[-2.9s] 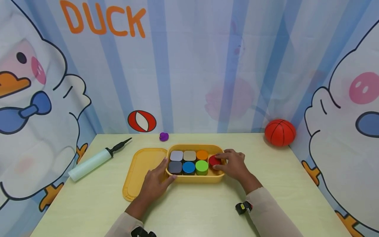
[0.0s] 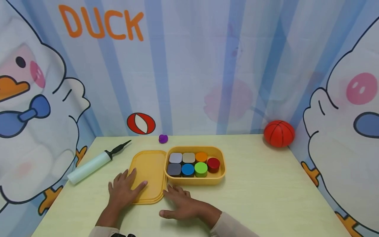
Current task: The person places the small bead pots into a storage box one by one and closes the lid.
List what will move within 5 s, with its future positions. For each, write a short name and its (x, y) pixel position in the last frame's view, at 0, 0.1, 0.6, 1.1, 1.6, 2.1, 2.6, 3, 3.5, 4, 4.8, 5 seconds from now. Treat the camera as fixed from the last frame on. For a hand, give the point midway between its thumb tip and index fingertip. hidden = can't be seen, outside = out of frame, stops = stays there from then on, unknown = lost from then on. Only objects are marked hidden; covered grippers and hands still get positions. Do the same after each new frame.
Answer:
yellow storage box lid: (147, 176) (147, 176) (146, 176) (140, 166) (146, 158) (163, 163) (176, 154) (180, 147) (185, 139) (188, 140) (191, 153) (193, 156)
left hand: (145, 171) (145, 171) (141, 169) (134, 161) (139, 154) (152, 154) (153, 155) (154, 152) (159, 144) (166, 146) (170, 153) (173, 156)

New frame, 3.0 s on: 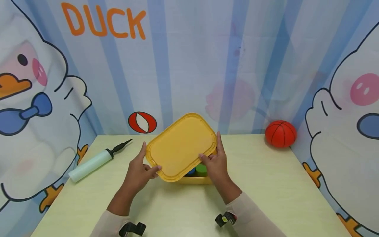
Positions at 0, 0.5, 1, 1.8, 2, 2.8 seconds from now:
yellow storage box lid: (181, 147) (186, 138) (189, 139) (192, 153) (194, 156) (198, 162)
left hand: (156, 152) (160, 143) (168, 145) (172, 153) (174, 156) (179, 161)
right hand: (208, 141) (210, 136) (215, 132) (214, 150) (215, 154) (217, 160)

